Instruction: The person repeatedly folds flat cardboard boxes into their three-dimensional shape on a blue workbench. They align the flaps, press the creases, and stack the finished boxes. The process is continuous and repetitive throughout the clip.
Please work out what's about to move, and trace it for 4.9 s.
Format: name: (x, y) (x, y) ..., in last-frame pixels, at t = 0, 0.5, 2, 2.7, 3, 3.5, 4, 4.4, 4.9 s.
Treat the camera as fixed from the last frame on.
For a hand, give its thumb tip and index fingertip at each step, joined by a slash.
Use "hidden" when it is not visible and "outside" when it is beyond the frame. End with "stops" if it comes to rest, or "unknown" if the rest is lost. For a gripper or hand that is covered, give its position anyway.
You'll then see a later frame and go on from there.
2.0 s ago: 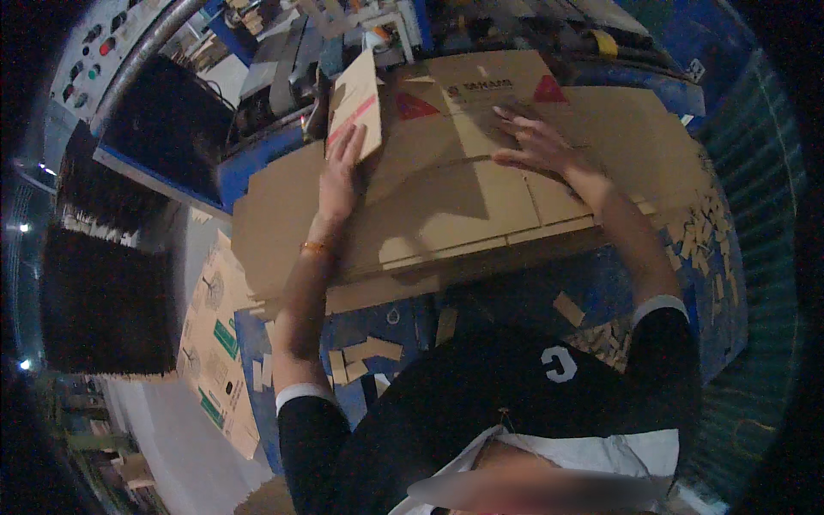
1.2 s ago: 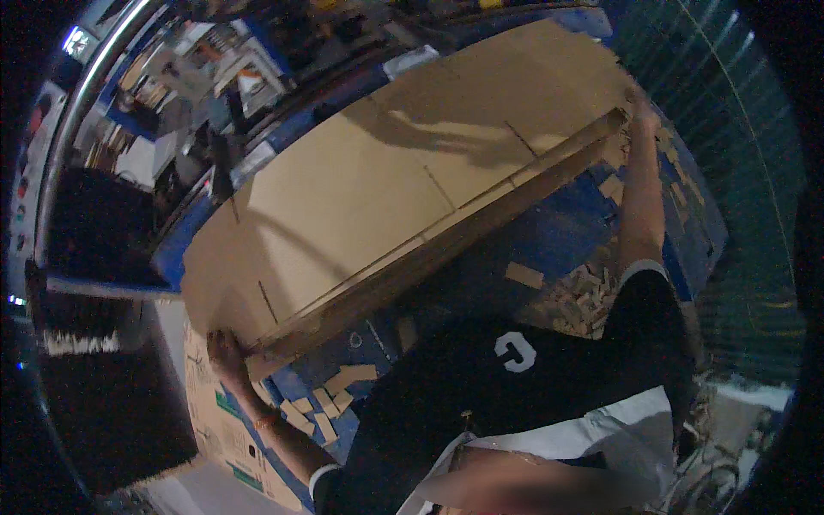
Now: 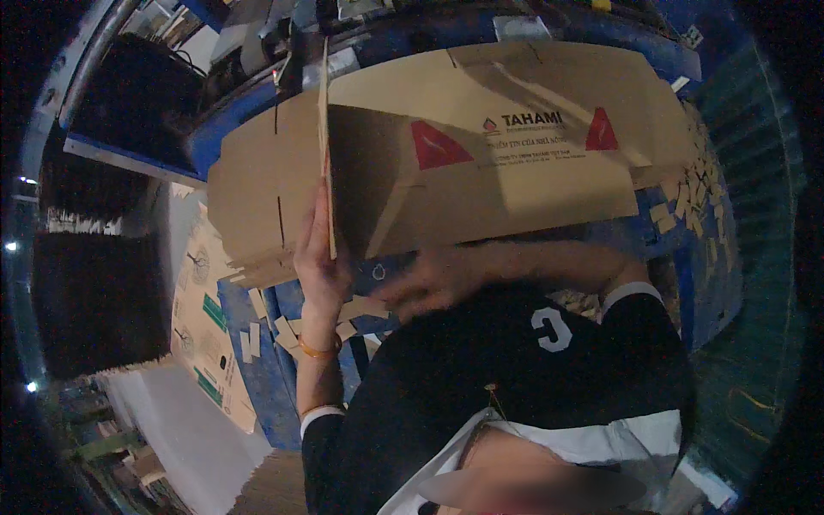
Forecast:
printed cardboard box blank: (257, 187) (257, 187) (473, 123) (434, 161) (452, 156) (421, 63) hidden hidden hidden
printed cardboard box blank: hidden hidden hidden (404, 150) (404, 150) (404, 150) (404, 150) (387, 145) (430, 113)
left hand: (336, 234)/(324, 189) (379, 235)/(389, 197) (237, 217)/(209, 235) (280, 242)/(270, 223) (362, 242)/(378, 206) (331, 114)/(335, 74) (281, 172)/(225, 199) (286, 199)/(238, 218) (197, 230)/(191, 227)
right hand: (414, 294)/(384, 270) (515, 221)/(498, 196) (626, 134)/(654, 125) (567, 204)/(556, 176) (524, 235)/(506, 220) (482, 112)/(470, 97) (488, 65)/(489, 35) (646, 141)/(669, 136) (657, 120)/(682, 120)

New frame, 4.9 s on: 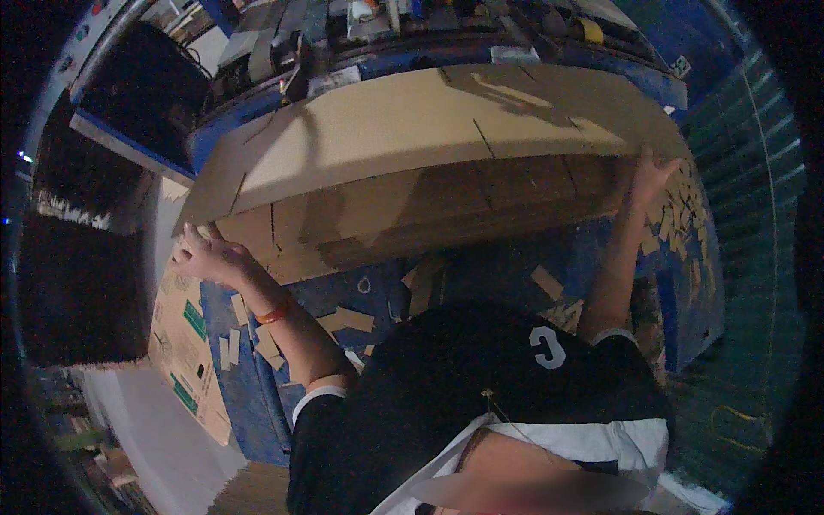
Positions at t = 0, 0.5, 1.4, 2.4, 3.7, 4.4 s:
printed cardboard box blank: (431, 122) (445, 166) (448, 94) (433, 89) hidden hidden
printed cardboard box blank: (425, 206) (425, 206) (425, 206) (425, 206) (440, 154) (426, 133)
left hand: (190, 224)/(184, 223) (291, 255)/(284, 231) (349, 168)/(363, 132) (342, 136)/(309, 103) (206, 218)/(182, 229) (186, 204)/(187, 194)
right hand: (641, 143)/(666, 144) (535, 236)/(515, 218) (501, 148)/(489, 133) (541, 82)/(549, 66) (604, 161)/(628, 151) (643, 138)/(677, 147)

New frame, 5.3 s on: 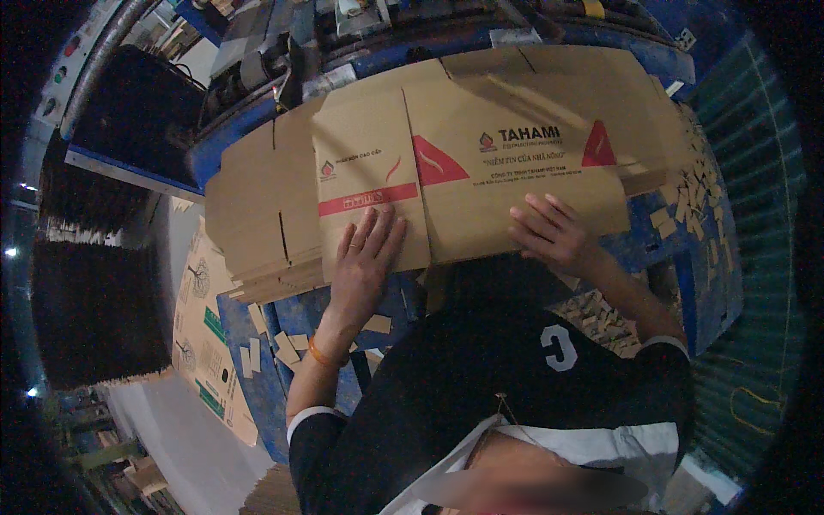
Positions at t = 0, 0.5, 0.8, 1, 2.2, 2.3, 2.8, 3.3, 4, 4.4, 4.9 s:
printed cardboard box blank: (463, 174) (429, 86) (423, 44) (428, 17) hidden hidden hidden hidden hidden hidden hidden
printed cardboard box blank: (264, 200) (264, 200) (264, 200) (264, 200) (519, 111) (524, 103) (466, 134) (462, 169) (438, 170) (429, 163) (435, 163)
left hand: (387, 253)/(401, 219) (319, 144)/(320, 102) (339, 89)/(308, 56) (310, 149)/(254, 137) (169, 260)/(151, 254) (158, 271)/(145, 265) (210, 244)/(206, 233) (368, 249)/(378, 215) (344, 213)/(335, 190) (311, 165)/(318, 169) (317, 172)/(315, 168)
right hand: (527, 253)/(514, 229) (481, 137)/(470, 115) (450, 62)/(436, 57) (459, 65)/(471, 38) (680, 105)/(689, 117) (698, 116)/(706, 136) (680, 97)/(677, 92) (510, 244)/(495, 221) (389, 135)/(399, 147) (388, 138)/(396, 149) (431, 162)/(446, 157)

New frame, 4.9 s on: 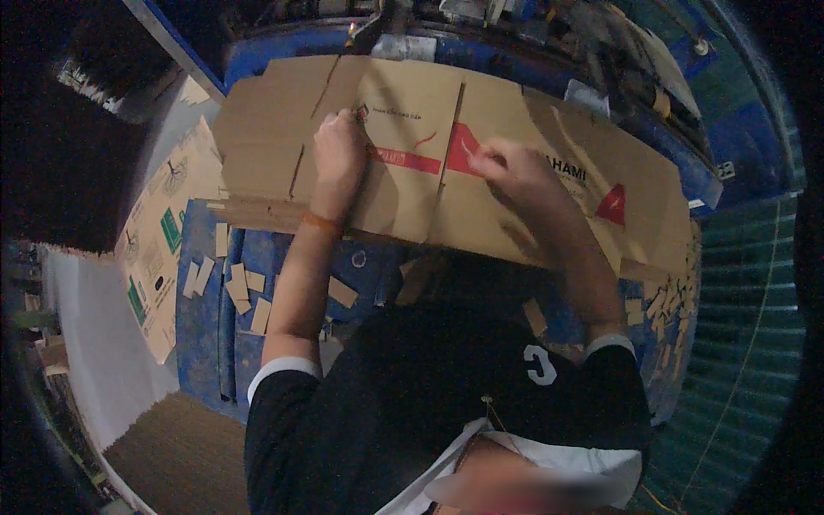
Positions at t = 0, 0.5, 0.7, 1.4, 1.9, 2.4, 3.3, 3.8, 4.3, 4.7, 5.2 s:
printed cardboard box blank: (476, 167) (487, 147) (493, 102) hidden hidden hidden hidden hidden hidden hidden hidden
printed cardboard box blank: (264, 135) (264, 135) (264, 135) (264, 135) (488, 156) (481, 161) (502, 177) (486, 165) (491, 141) (524, 64) hidden
printed cardboard box blank: hidden hidden hidden hidden hidden hidden (286, 114) (286, 114) (286, 114) (286, 114) (506, 155)
left hand: (353, 121)/(352, 116) (399, 183)/(401, 122) (393, 118)/(403, 72) (272, 161)/(224, 176) (216, 144)/(187, 144) (247, 163)/(243, 150) (366, 204)/(375, 144) (367, 179)/(359, 117) (385, 176)/(390, 116) (408, 50)/(414, 12) (246, 160)/(214, 166)
right hand: (474, 164)/(487, 166) (541, 238)/(554, 187) (553, 179)/(558, 137) (633, 201)/(644, 195) (639, 241)/(662, 251) (666, 255)/(688, 246) (601, 218)/(604, 206) (612, 171)/(608, 170) (573, 224)/(590, 192) (568, 124)/(576, 106) (670, 220)/(679, 226)

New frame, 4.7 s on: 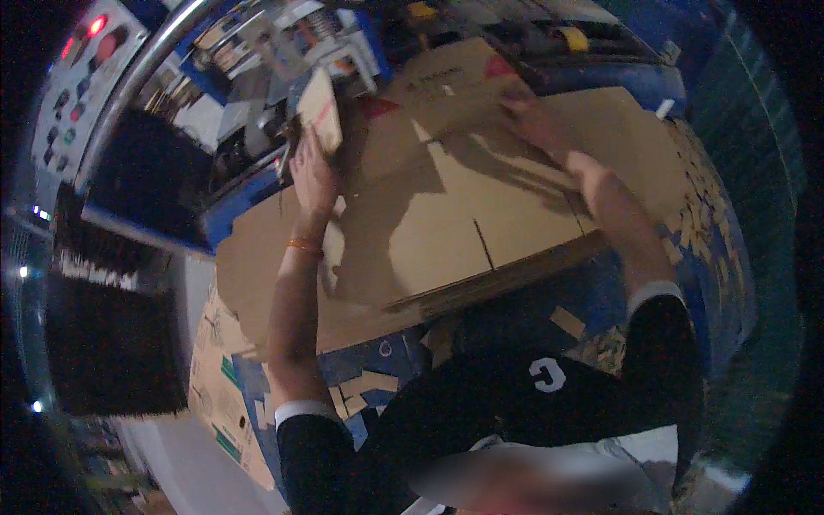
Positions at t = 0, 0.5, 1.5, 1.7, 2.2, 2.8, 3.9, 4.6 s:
printed cardboard box blank: (438, 232) (445, 201) (421, 239) (436, 235) (450, 214) (408, 85) hidden hidden
printed cardboard box blank: hidden hidden (630, 161) (630, 161) (630, 161) (630, 161) (396, 233) (419, 246)
left hand: (326, 158)/(309, 124) (258, 307)/(238, 320) (265, 336)/(260, 327) (283, 331)/(275, 320) (381, 301)/(391, 267) (347, 173)/(289, 155) (249, 311)/(242, 304) (314, 323)/(304, 306)
right hand: (496, 126)/(495, 103) (647, 140)/(659, 138) (555, 264)/(542, 232) (508, 296)/(488, 271) (505, 265)/(485, 246) (422, 123)/(422, 102) (674, 162)/(681, 144) (519, 297)/(503, 272)

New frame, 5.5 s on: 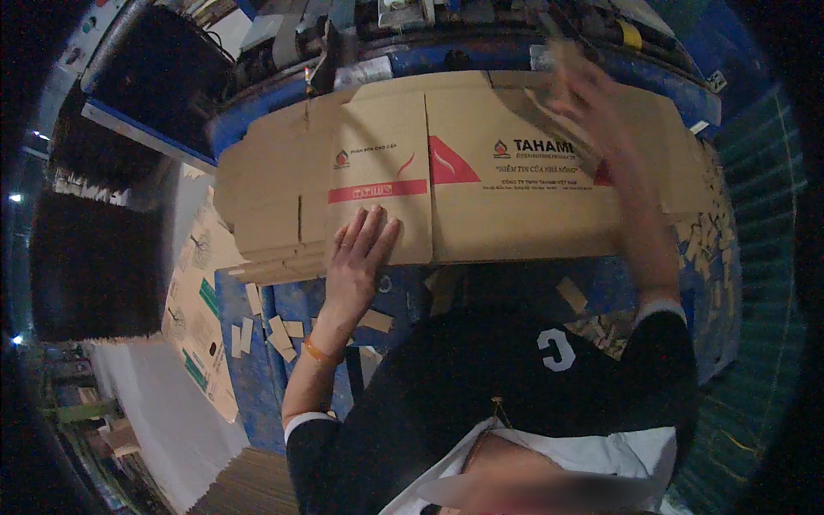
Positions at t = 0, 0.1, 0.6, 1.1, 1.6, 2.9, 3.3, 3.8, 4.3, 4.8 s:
printed cardboard box blank: (470, 174) (472, 174) (462, 174) (452, 172) (458, 174) (479, 87) (474, 22) hidden hidden hidden
printed cardboard box blank: (270, 180) (270, 180) (270, 180) (270, 180) (270, 180) (270, 180) (270, 180) (504, 159) (508, 159) (549, 151)
left hand: (378, 251)/(395, 221) (379, 251)/(394, 221) (369, 219)/(368, 192) (328, 149)/(330, 159) (342, 153)/(325, 142) (380, 108)/(374, 74) (278, 189)/(236, 180) (255, 247)/(234, 252) (234, 255)/(221, 261) (201, 224)/(208, 209)
right hand: (574, 73)/(560, 67) (618, 187)/(609, 152) (412, 146)/(418, 158) (396, 152)/(406, 164) (519, 241)/(516, 200) (561, 136)/(567, 103) (657, 147)/(679, 144) (681, 204)/(684, 213) (676, 138)/(690, 143) (732, 193)/(726, 205)

